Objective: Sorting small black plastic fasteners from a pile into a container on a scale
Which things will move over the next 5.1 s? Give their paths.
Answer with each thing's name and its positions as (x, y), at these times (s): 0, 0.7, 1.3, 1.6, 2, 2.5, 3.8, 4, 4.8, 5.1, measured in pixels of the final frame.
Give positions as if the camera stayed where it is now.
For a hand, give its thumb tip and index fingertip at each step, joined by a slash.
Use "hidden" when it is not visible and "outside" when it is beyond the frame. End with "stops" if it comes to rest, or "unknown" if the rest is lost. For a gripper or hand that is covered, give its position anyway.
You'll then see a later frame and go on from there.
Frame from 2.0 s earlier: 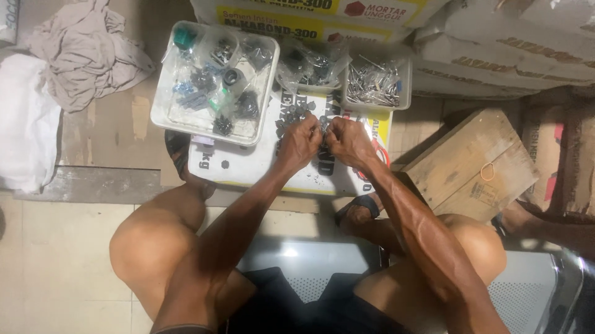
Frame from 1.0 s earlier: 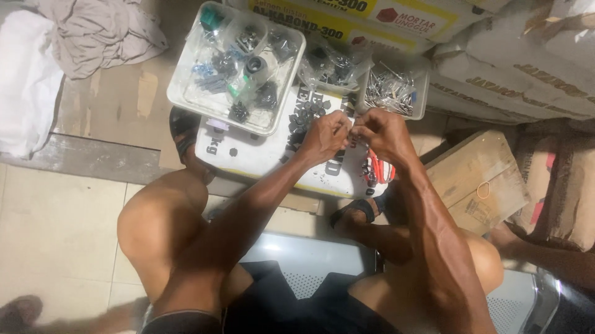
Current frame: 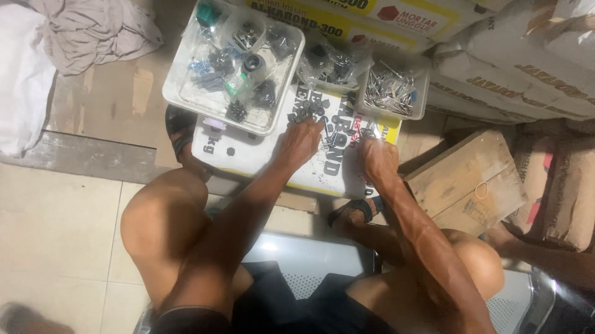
small black washer: hidden hidden (331, 126) (335, 125) (339, 129) (342, 117) hidden hidden hidden hidden
left hand: (315, 133)/(316, 136) (310, 119)/(310, 125) (322, 124)/(328, 119) (328, 125)/(332, 122) (336, 133)/(341, 133) (337, 118)/(342, 114) (321, 127)/(319, 130) stops
right hand: (368, 150)/(368, 156) (350, 138)/(351, 138) (336, 137)/(340, 144) (339, 137)/(341, 145) (342, 136)/(343, 143) (345, 129)/(345, 119) (336, 151)/(335, 144) (343, 133)/(342, 131) (338, 134)/(335, 132) (336, 135)/(336, 133)

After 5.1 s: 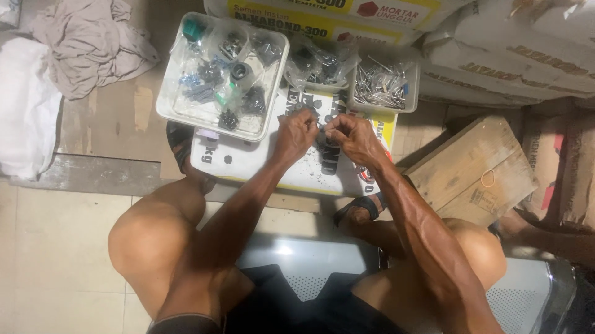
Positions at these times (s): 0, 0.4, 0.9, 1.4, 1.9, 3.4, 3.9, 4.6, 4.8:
small black washer: (318, 124) (328, 123) (336, 123) hidden hidden hidden hidden hidden hidden
left hand: (314, 128)/(314, 130) (323, 124)/(325, 126) (328, 123)/(336, 119) (333, 147)/(332, 149) (333, 130)/(336, 130) (335, 121)/(341, 119) (330, 145)/(328, 146) (325, 125)/(327, 124) (325, 125)/(326, 127)
right hand: (327, 133)/(326, 132) (331, 129)/(332, 127) (339, 128)/(341, 123) (357, 142)/(358, 129) (338, 135)/(334, 130) (340, 126)/(341, 119) (357, 145)/(357, 133) (356, 147)/(356, 154) (352, 157)/(350, 147)

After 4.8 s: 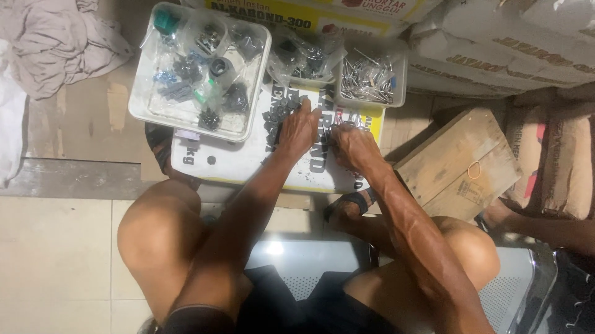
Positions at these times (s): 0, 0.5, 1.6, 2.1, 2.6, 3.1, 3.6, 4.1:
small black washer: hidden hidden (314, 121) (314, 122) (315, 124) (320, 119) (328, 107) (333, 121)
silver metal rivet: hidden hidden (316, 130) (317, 130) (319, 128) (322, 124) (330, 107) (335, 122)
left hand: (313, 122)/(314, 124) (313, 126)/(314, 124) (307, 122)/(311, 118) (306, 122)/(313, 119) (307, 120)/(313, 117) (312, 118)/(317, 116) (319, 105)/(325, 104) (332, 132)/(332, 126)
right hand: (342, 153)/(339, 143) (337, 152)/(332, 140) (321, 138)/(319, 138) (322, 137)/(320, 136) (324, 129)/(321, 128) (323, 125)/(322, 123) (329, 113)/(326, 98) (340, 131)/(342, 128)

